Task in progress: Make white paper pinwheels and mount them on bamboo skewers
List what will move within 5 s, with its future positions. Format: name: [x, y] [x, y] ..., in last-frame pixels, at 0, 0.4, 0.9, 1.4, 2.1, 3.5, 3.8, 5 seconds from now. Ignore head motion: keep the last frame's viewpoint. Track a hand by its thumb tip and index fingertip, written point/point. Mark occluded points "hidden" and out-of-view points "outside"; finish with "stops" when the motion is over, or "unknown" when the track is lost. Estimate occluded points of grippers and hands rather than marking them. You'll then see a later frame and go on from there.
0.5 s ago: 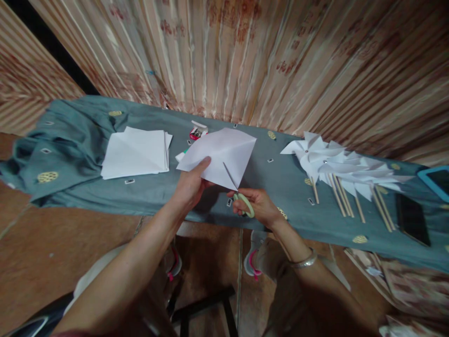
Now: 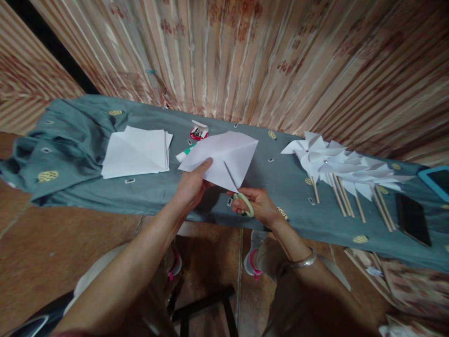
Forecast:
creased white paper square with diagonal slits: [221, 157] [221, 157] [220, 158] [221, 158] [221, 158] [219, 159] [218, 157] [229, 168]
scissors with pale green handles: [239, 192] [238, 192] [238, 192] [238, 193] [238, 192] [237, 191] [237, 191] [283, 167]
left hand: [214, 161]/[213, 152] [213, 160]/[212, 151] [213, 161]/[211, 152] [213, 161]/[211, 151] [213, 161]/[212, 150] [213, 161]/[211, 152] [212, 161]/[212, 154] [218, 171]/[217, 167]
right hand: [230, 202]/[229, 199] [229, 205]/[230, 198] [229, 203]/[230, 198] [230, 202]/[230, 200] [230, 201]/[228, 197] [227, 202]/[228, 198] [226, 201]/[227, 198] [265, 176]/[273, 164]

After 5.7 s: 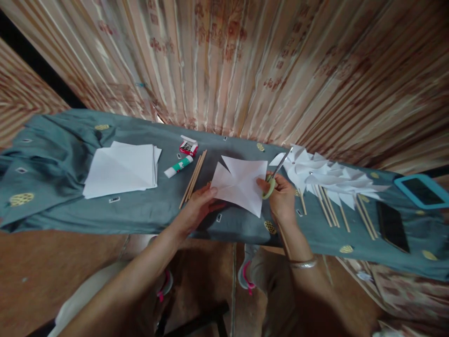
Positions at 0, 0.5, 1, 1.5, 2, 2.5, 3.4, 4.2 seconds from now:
creased white paper square with diagonal slits: [239, 183] [223, 177] [192, 158] [179, 150] [186, 152] stops
scissors with pale green handles: [274, 176] [261, 173] [231, 190] [207, 215] [208, 210] stops
left hand: [219, 189]/[225, 186] [226, 188]/[218, 177] [196, 169]/[188, 160] [185, 163]/[172, 151] [191, 165]/[177, 152] [193, 166]/[179, 153] [194, 167]/[182, 156] [192, 167]/[178, 153]
right hand: [257, 179]/[264, 176] [243, 176]/[250, 177] [219, 190]/[219, 189] [194, 227]/[195, 219] [196, 221]/[196, 216] stops

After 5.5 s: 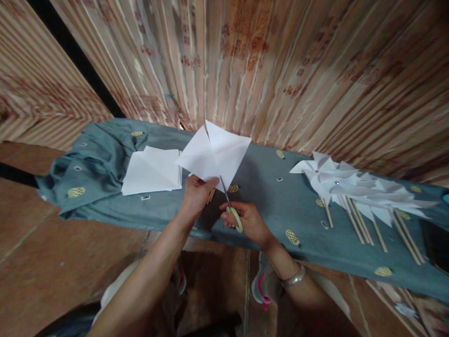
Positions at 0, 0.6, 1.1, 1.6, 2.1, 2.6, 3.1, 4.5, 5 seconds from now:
creased white paper square with diagonal slits: [214, 155] [212, 156] [217, 159] [216, 158] [220, 160] [220, 160] [222, 162] stops
left hand: [222, 179]/[217, 175] [220, 179]/[215, 175] [223, 183]/[220, 181] [222, 182]/[220, 179] [226, 185]/[223, 183] [226, 185]/[223, 183] [229, 188]/[224, 187] stops
right hand: [218, 217]/[218, 212] [217, 217]/[218, 212] [219, 215]/[220, 211] [218, 215]/[220, 210] [221, 212]/[220, 209] [220, 211]/[221, 211] [222, 211]/[227, 215] stops

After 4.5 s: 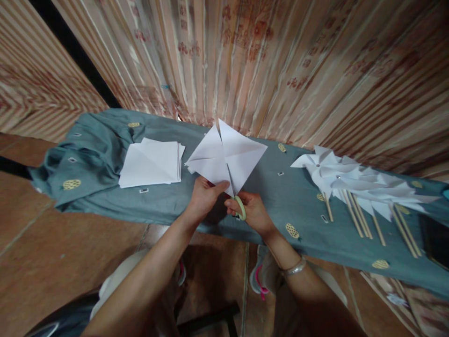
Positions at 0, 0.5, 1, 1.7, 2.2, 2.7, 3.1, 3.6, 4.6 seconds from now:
creased white paper square with diagonal slits: [225, 156] [225, 157] [224, 156] [214, 148] [241, 172] [256, 172] [256, 164] [219, 149] [226, 154]
scissors with pale green handles: [235, 196] [235, 195] [235, 195] [247, 206] [287, 182] [291, 180] [289, 179] [264, 196] [253, 204]
left hand: [230, 184]/[226, 183] [230, 184]/[226, 183] [231, 183]/[225, 182] [214, 161]/[213, 164] [233, 175]/[231, 186] [239, 171]/[233, 188] [247, 182]/[242, 178] [233, 169]/[222, 154] [237, 175]/[228, 158]
right hand: [222, 203]/[229, 209] [222, 203]/[229, 210] [222, 204]/[231, 210] [237, 218]/[237, 212] [275, 183]/[272, 181] [272, 183]/[275, 181] [271, 178]/[275, 177] [257, 196]/[246, 197] [244, 212]/[237, 208]

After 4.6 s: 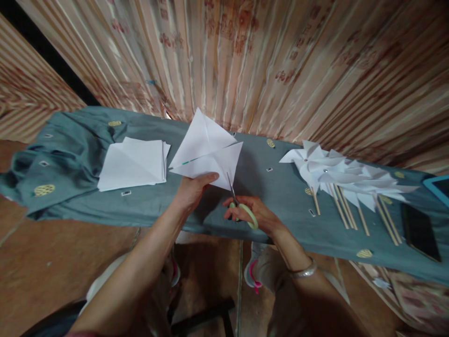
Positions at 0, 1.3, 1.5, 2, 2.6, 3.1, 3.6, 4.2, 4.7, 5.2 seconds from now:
creased white paper square with diagonal slits: [209, 153] [209, 153] [209, 153] [208, 153] [207, 153] [214, 157] [213, 157] [212, 156] [218, 160] [217, 159]
left hand: [221, 174]/[212, 156] [220, 174]/[211, 159] [219, 174]/[211, 159] [219, 174]/[210, 158] [218, 174]/[212, 159] [223, 178]/[216, 165] [225, 178]/[217, 169] [224, 177]/[216, 165] [229, 181]/[220, 172] [227, 180]/[219, 170]

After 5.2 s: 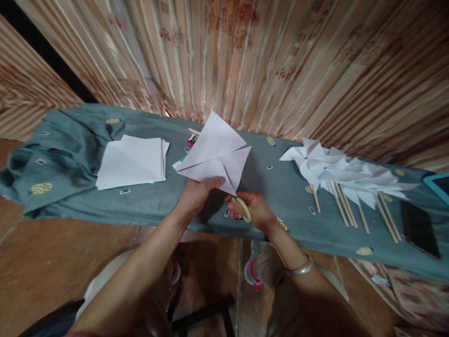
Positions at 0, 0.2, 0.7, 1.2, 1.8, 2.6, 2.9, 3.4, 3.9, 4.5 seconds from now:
scissors with pale green handles: [236, 197] [236, 197] [237, 196] [237, 196] [237, 197] [238, 197] [239, 197] [238, 197] [238, 197] [274, 189]
left hand: [227, 178]/[218, 168] [228, 179]/[219, 170] [228, 181]/[219, 172] [227, 180]/[219, 171] [227, 181]/[220, 171] [228, 181]/[221, 174] [230, 182]/[222, 174] [230, 181]/[223, 177] [228, 181]/[221, 173] [222, 180]/[217, 171]
right hand: [223, 208]/[225, 205] [223, 207]/[226, 205] [224, 207]/[227, 204] [224, 207]/[227, 205] [223, 207]/[227, 206] [224, 206]/[227, 205] [224, 205]/[227, 203] [224, 205]/[228, 203] [223, 205]/[228, 205] [267, 196]/[277, 186]

